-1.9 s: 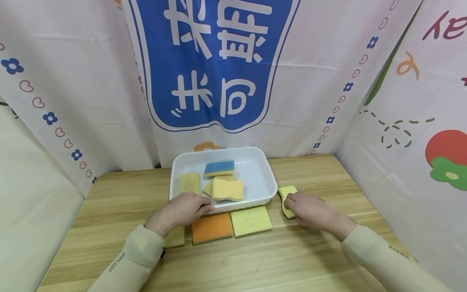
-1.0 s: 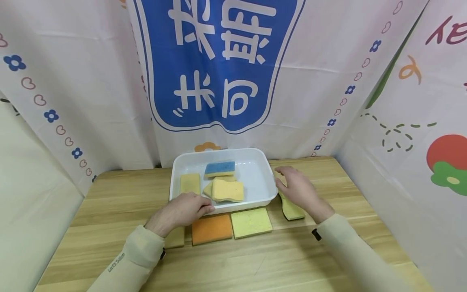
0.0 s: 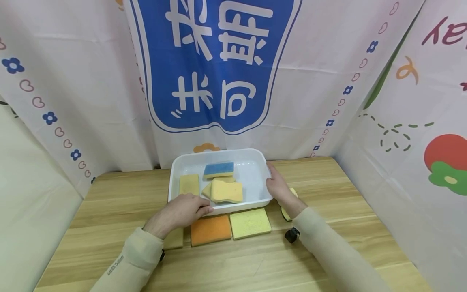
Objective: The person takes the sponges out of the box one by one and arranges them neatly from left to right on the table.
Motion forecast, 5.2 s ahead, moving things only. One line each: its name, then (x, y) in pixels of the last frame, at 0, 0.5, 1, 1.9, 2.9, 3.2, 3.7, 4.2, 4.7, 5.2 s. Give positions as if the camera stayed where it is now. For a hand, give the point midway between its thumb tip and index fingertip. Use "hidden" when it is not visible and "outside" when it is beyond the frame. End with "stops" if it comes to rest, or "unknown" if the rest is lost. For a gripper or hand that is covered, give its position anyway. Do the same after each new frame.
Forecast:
thick yellow wavy sponge: (227, 191) (227, 191) (227, 191) (228, 192) (213, 190) (205, 192) (194, 206) (188, 225) (177, 246) (172, 255)
left hand: (203, 213) (206, 214) (211, 196) (215, 193) (199, 193) (190, 196) (180, 209) (173, 227) (162, 248) (158, 259)

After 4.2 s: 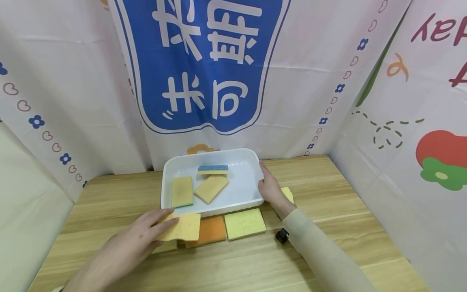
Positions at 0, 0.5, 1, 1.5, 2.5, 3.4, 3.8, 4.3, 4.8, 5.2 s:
thick yellow wavy sponge: (180, 227) (169, 249) (165, 259) (166, 258) (157, 271) (155, 268) stops
left hand: (165, 230) (155, 251) (150, 263) (152, 263) (145, 278) (142, 268) (157, 240) (167, 220) (177, 202) (183, 198)

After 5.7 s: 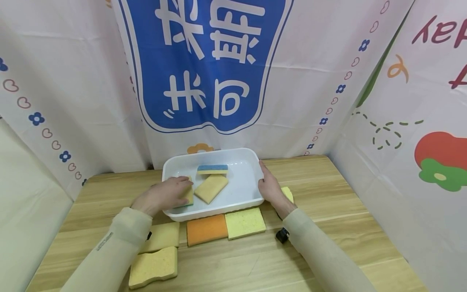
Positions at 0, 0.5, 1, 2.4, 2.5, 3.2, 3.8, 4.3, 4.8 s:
yellow sponge with green backing: (188, 193) (188, 194) (188, 194) (191, 177) (192, 177) (202, 188) (214, 203) (218, 214) (221, 230)
left hand: (186, 193) (184, 195) (184, 196) (185, 175) (185, 176) (191, 188) (198, 204) (201, 214) (205, 227)

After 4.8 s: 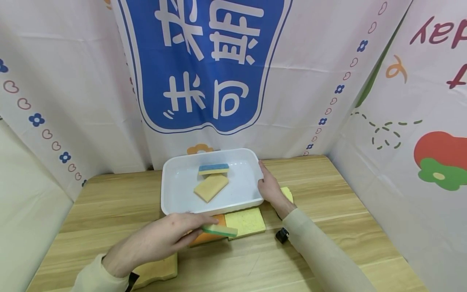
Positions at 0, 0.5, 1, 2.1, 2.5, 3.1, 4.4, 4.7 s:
yellow sponge with green backing: (220, 230) (222, 246) (221, 251) (211, 257) stops
left hand: (204, 227) (207, 243) (205, 252) (187, 262) (192, 267) (193, 267) (200, 201) (200, 196)

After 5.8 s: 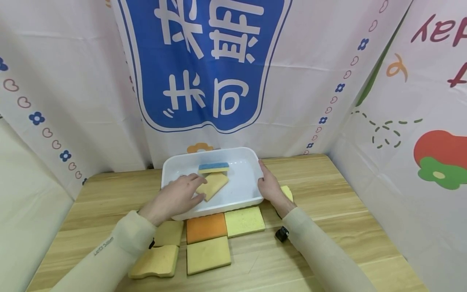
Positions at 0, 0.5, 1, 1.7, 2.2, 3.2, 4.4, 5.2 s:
yellow sponge with orange backing: (212, 187) (216, 185) (215, 187) (212, 195) (216, 190) (234, 205) (252, 246) (257, 248)
left hand: (200, 189) (207, 188) (205, 194) (198, 201) (204, 192) (218, 205) (238, 248) (245, 255)

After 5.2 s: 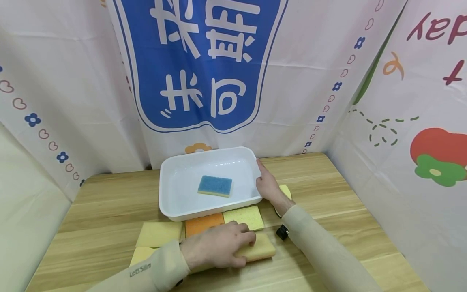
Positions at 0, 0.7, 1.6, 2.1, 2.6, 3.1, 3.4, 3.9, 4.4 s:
left hand: (243, 254) (241, 250) (215, 218) (195, 211) (183, 216) stops
right hand: (253, 167) (253, 167) (253, 167) (253, 167) (251, 167) (241, 164) (224, 169) (210, 184) (211, 185)

